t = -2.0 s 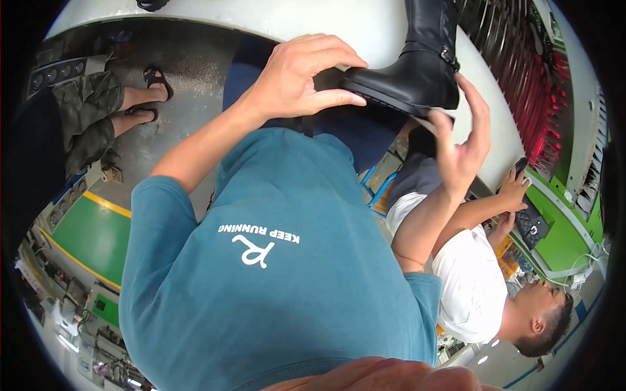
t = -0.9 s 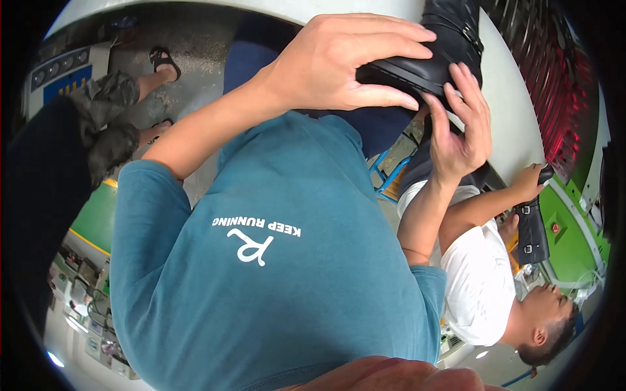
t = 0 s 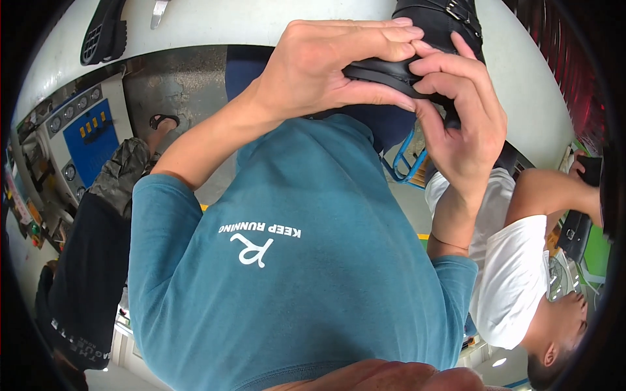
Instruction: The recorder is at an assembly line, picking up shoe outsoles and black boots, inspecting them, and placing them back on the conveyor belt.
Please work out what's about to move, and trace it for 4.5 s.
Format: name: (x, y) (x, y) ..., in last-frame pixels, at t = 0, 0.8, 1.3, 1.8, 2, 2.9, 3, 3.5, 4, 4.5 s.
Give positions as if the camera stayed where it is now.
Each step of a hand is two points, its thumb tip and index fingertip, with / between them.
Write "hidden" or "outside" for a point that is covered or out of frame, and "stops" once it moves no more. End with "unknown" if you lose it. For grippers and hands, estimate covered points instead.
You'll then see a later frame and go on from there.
black quilted buckle boot: (430, 39) (444, 43) (447, 43) (532, 23) (501, 8) outside outside (425, 70) outside (353, 10)
left hand: (398, 104)/(408, 52) (419, 88)/(413, 58) (405, 97)/(401, 74) unknown
right hand: (420, 92)/(425, 84) (428, 91)/(450, 84) (472, 48)/(463, 36) unknown

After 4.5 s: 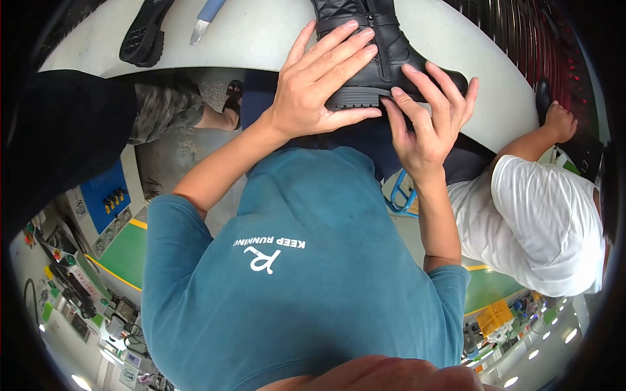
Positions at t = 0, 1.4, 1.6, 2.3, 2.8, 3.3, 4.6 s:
black quilted buckle boot: (372, 44) (389, 43) (397, 48) (406, 58) (397, 54) (406, 39) (377, 36)
left hand: (373, 112)/(375, 51) (391, 103)/(395, 55) (400, 106)/(404, 57) (405, 106)/(409, 64) (401, 111)/(404, 70) (397, 105)/(403, 61) (347, 83)/(347, 40)
right hand: (385, 100)/(394, 96) (412, 104)/(409, 102) (414, 96)/(422, 91) (429, 99)/(451, 84) (434, 115)/(458, 74) (436, 111)/(479, 62) (370, 99)/(385, 76)

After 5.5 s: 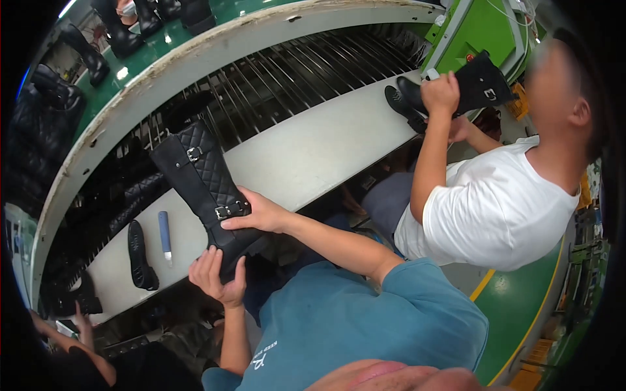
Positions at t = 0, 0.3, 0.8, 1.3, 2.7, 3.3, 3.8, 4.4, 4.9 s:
black quilted buckle boot: (210, 191) (223, 180) (135, 1) (145, 25) hidden hidden (135, 29) stops
left hand: (239, 257)/(219, 250) (213, 273)/(187, 264) (201, 227)/(197, 227) (199, 229)/(197, 228) (148, 266)/(128, 260) (153, 280)/(135, 273) (154, 279)/(134, 271) (154, 260)/(141, 261) (149, 256)/(139, 263)
right hand: (226, 222)/(221, 191) (233, 208)/(232, 181) (157, 17)/outside (151, 32)/(171, 4) (204, 165)/(202, 163) (205, 168)/(204, 166) (90, 115)/(76, 109) (204, 196)/(200, 199) (204, 191)/(200, 194)

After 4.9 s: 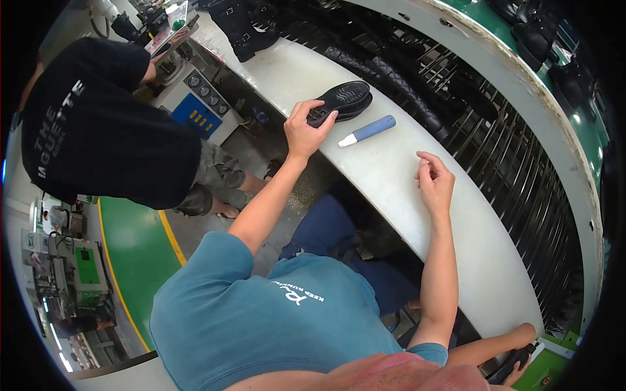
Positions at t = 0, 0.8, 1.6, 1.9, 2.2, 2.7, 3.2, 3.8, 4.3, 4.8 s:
left hand: (333, 113)/(321, 103) (332, 112)/(319, 103) (335, 116)/(312, 105) (337, 117)/(312, 108) (337, 117)/(313, 109) (337, 120)/(314, 111) (338, 121)/(315, 111) (337, 129)/(314, 110) (335, 127)/(313, 110) (330, 127)/(308, 110)
right hand: (422, 160)/(417, 154) (420, 164)/(415, 157) (426, 165)/(422, 158) (426, 166)/(421, 159) (428, 166)/(423, 159) (430, 168)/(425, 160) (429, 168)/(424, 161) (432, 170)/(426, 162) (430, 170)/(426, 163) (425, 169)/(422, 161)

